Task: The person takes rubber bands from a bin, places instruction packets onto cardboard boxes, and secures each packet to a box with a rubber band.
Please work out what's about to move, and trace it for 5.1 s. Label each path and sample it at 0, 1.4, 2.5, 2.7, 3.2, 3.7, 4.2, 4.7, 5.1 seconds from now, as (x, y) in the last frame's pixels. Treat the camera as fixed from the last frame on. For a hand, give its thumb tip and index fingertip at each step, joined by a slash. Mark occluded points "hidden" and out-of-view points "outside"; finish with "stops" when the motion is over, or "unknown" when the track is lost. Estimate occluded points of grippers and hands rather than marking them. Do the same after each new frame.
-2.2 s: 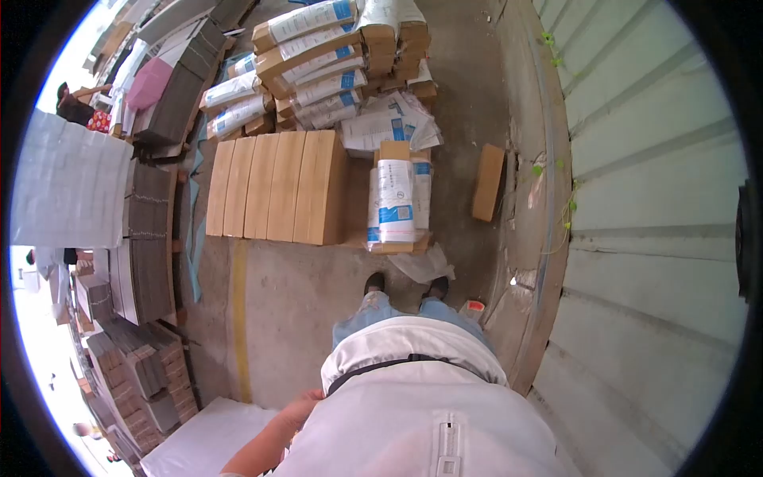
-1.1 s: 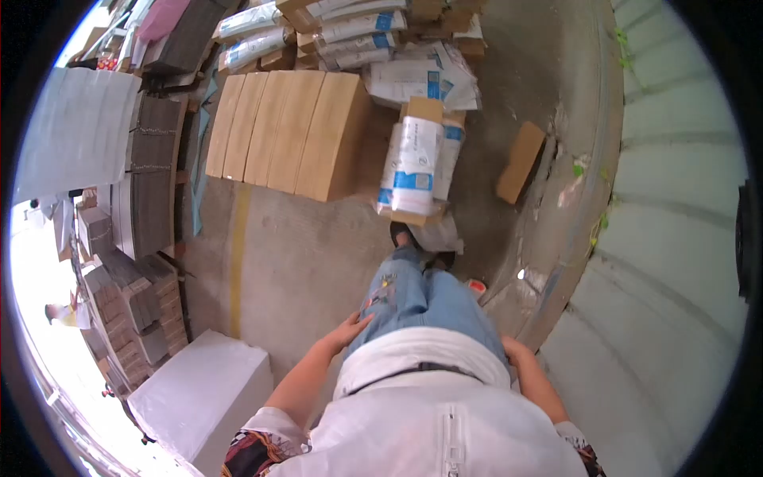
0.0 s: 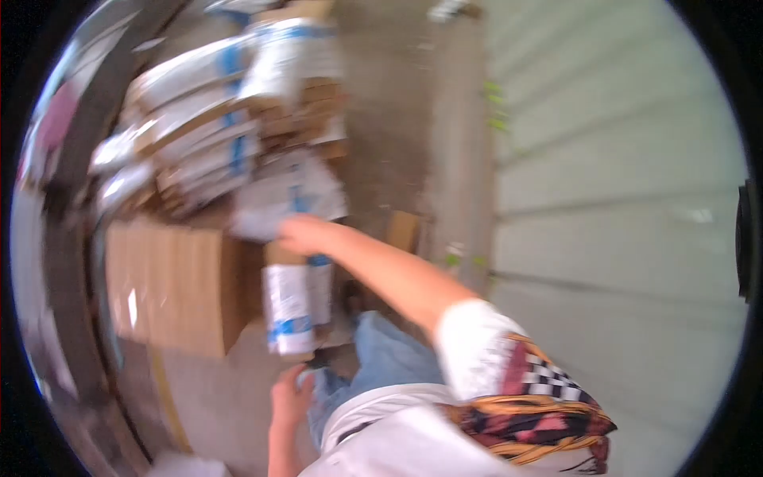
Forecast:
left hand: (307, 378)/(303, 371) outside/(260, 455) (348, 387)/(325, 355) (320, 381)/(308, 375) (338, 409)/(329, 412) (323, 401)/(335, 408) (355, 399)/(339, 391) (305, 425)/(301, 420) (285, 449)/(284, 446)
right hand: (284, 244)/(286, 242) (376, 326)/(376, 323) (377, 304)/(379, 301) (382, 335)/(387, 315) (381, 351)/(392, 343) (383, 338)/(396, 341) (376, 341)/(387, 334) (348, 375)/(349, 351) (336, 404)/(362, 395)

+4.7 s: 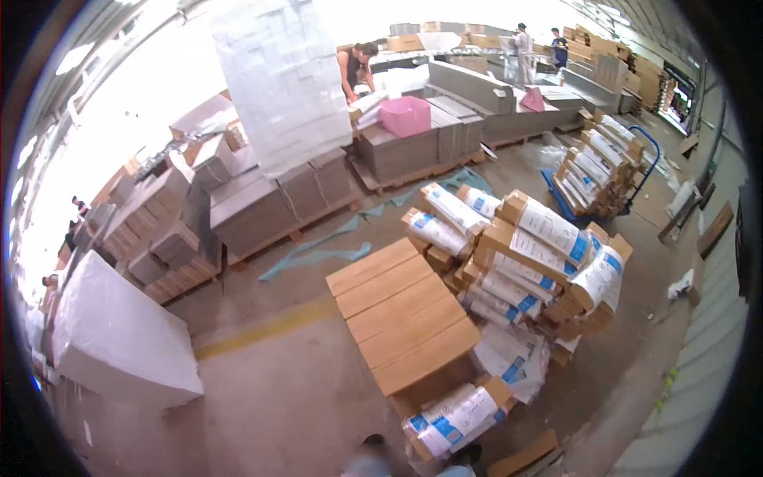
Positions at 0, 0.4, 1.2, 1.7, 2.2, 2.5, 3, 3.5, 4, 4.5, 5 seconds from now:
white and blue instruction packet: (502, 355) (502, 355) (502, 355) (498, 353) (523, 350) (524, 347) (438, 358) (425, 360) stops
left hand: outside outside/(340, 476) (450, 348)/(446, 329) (460, 350)/(456, 328) (460, 350)/(457, 328) (465, 348)/(457, 330) (406, 360)/(404, 361) (355, 357)/(351, 352) (309, 353)/(306, 347) (202, 369)/(199, 365) (210, 292)/(211, 291)
right hand: outside/(471, 475) outside (538, 415)/(541, 415) (511, 363)/(524, 347) (543, 359)/(545, 357) (554, 371)/(554, 368) (428, 399)/(431, 397) (416, 397)/(426, 400) (405, 423)/(414, 425) (380, 468)/(395, 470) (317, 363)/(329, 366)

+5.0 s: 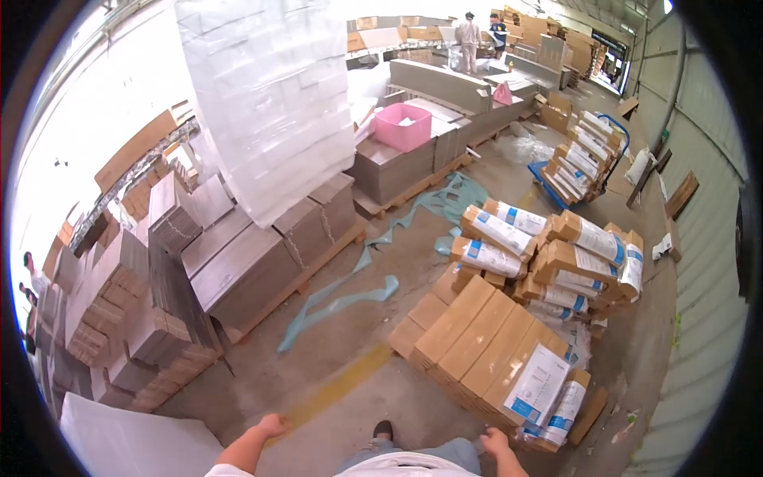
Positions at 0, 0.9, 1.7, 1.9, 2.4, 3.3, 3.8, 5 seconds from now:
left hand: (293, 427)/(286, 421) (306, 318)/(303, 321) (372, 169)/(370, 171) (391, 150)/(389, 154) (407, 124)/(403, 132) (389, 126)/(389, 140) (398, 128)/(397, 134) (402, 127)/(397, 131)
right hand: (480, 438)/(486, 432) (449, 309)/(452, 311) (430, 209)/(435, 213) (431, 192)/(435, 195) (485, 204)/(485, 208) (482, 173)/(486, 178) (480, 168)/(485, 175) (469, 155)/(471, 158)

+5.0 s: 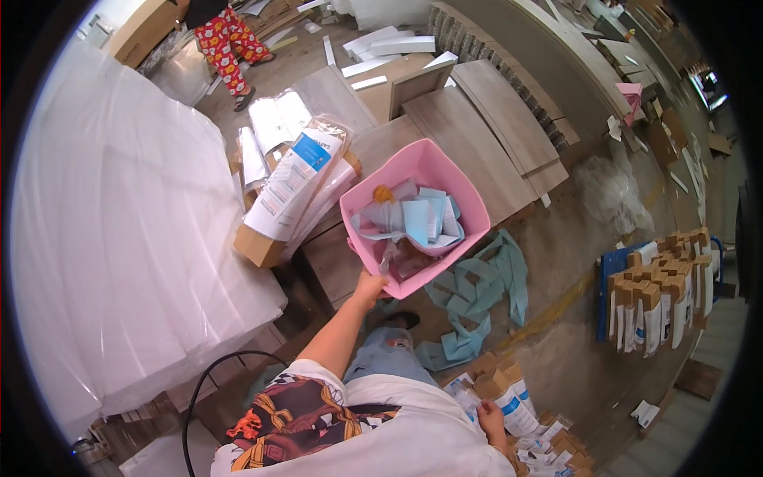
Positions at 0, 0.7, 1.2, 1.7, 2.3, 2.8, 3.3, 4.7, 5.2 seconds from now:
pink plastic bin: (414, 218) (393, 273) (363, 402) (295, 455) outside outside (208, 448) (171, 389) (171, 389)
left hand: (388, 280)/(379, 265) (372, 361)/(374, 338) (322, 447)/(322, 418) (248, 463)/(256, 445) outside/(239, 467) (209, 473)/(212, 462) (186, 455)/(185, 441) (186, 463)/(185, 456) outside
right hand: (479, 408)/(483, 403) (405, 322)/(404, 311) (364, 419)/(365, 399) (300, 436)/(305, 428) (273, 471)/(276, 469) (236, 456)/(238, 451) (216, 440)/(218, 435) (206, 476)/(209, 474) outside

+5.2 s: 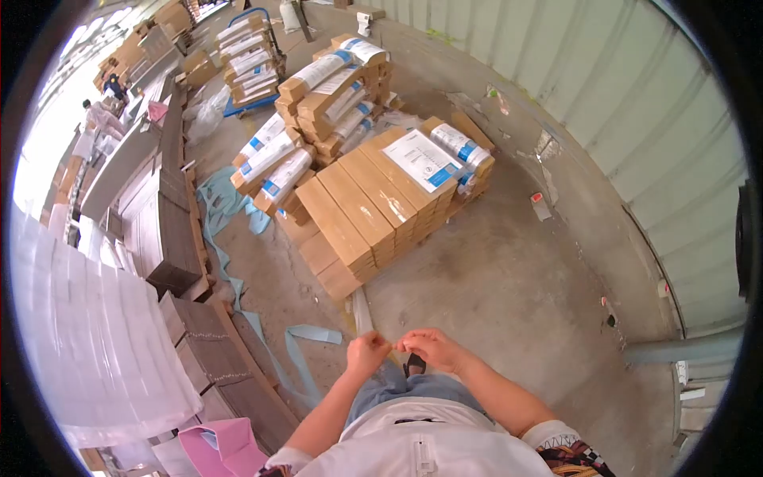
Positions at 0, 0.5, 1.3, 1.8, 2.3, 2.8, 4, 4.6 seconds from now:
white and blue instruction packet: (422, 160) (422, 160) (420, 157) (422, 165) (424, 160) (423, 156) (434, 148) (416, 149)
long brown cardboard box: (418, 161) (418, 161) (418, 161) (418, 161) (413, 158) (417, 156) (427, 148) (405, 150)
thin yellow rubber band: (393, 346) (428, 234) hidden hidden hidden hidden hidden hidden
left hand: (393, 341)/(382, 344) (414, 217)/(424, 225) (432, 165)/(422, 172) (438, 180)/(429, 177) (448, 173)/(439, 170) (435, 164)/(424, 167) (455, 157)/(435, 162) (449, 157)/(421, 169)
right hand: (407, 339)/(402, 347) (434, 237)/(435, 244) (448, 156)/(450, 153) (448, 178)/(447, 180) (453, 168)/(452, 169) (449, 159)/(448, 162) (447, 147)/(444, 151) (434, 145)/(429, 147)

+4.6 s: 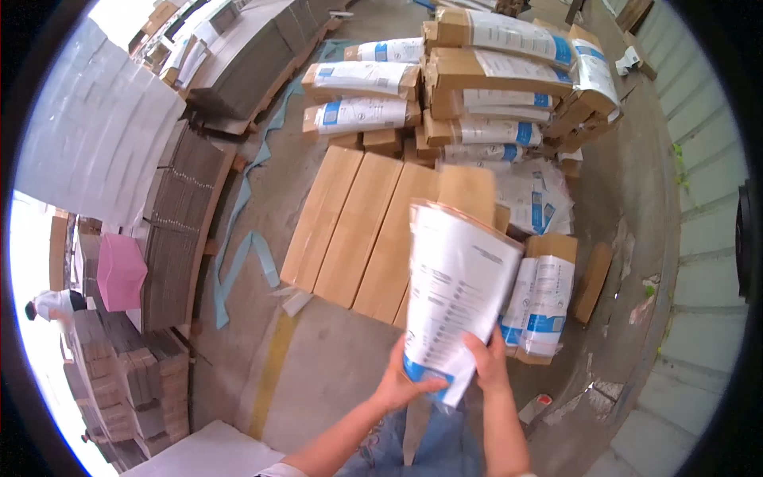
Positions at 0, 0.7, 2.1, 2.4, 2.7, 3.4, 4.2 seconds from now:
white and blue instruction packet: (457, 298) (407, 296) (399, 300) (398, 299) (400, 302) (398, 318) (395, 319)
long brown cardboard box: (457, 271) (407, 268) (405, 266) (405, 264) (406, 265) (403, 276) (400, 274)
thin yellow rubber band: hidden hidden hidden (434, 345) (433, 346) (417, 329) (402, 328)
left hand: (445, 382)/(415, 333) (398, 344)/(390, 326) (397, 349)/(398, 340) (399, 348)/(400, 336) (399, 350)/(403, 335) (402, 368)/(400, 350) (390, 329)/(392, 329)
right hand: (469, 336)/(474, 317) (419, 323)/(437, 309) (421, 379)/(425, 381) (441, 340)/(448, 355) (441, 326)/(436, 342) (436, 299)/(435, 304) (415, 321)/(418, 322)

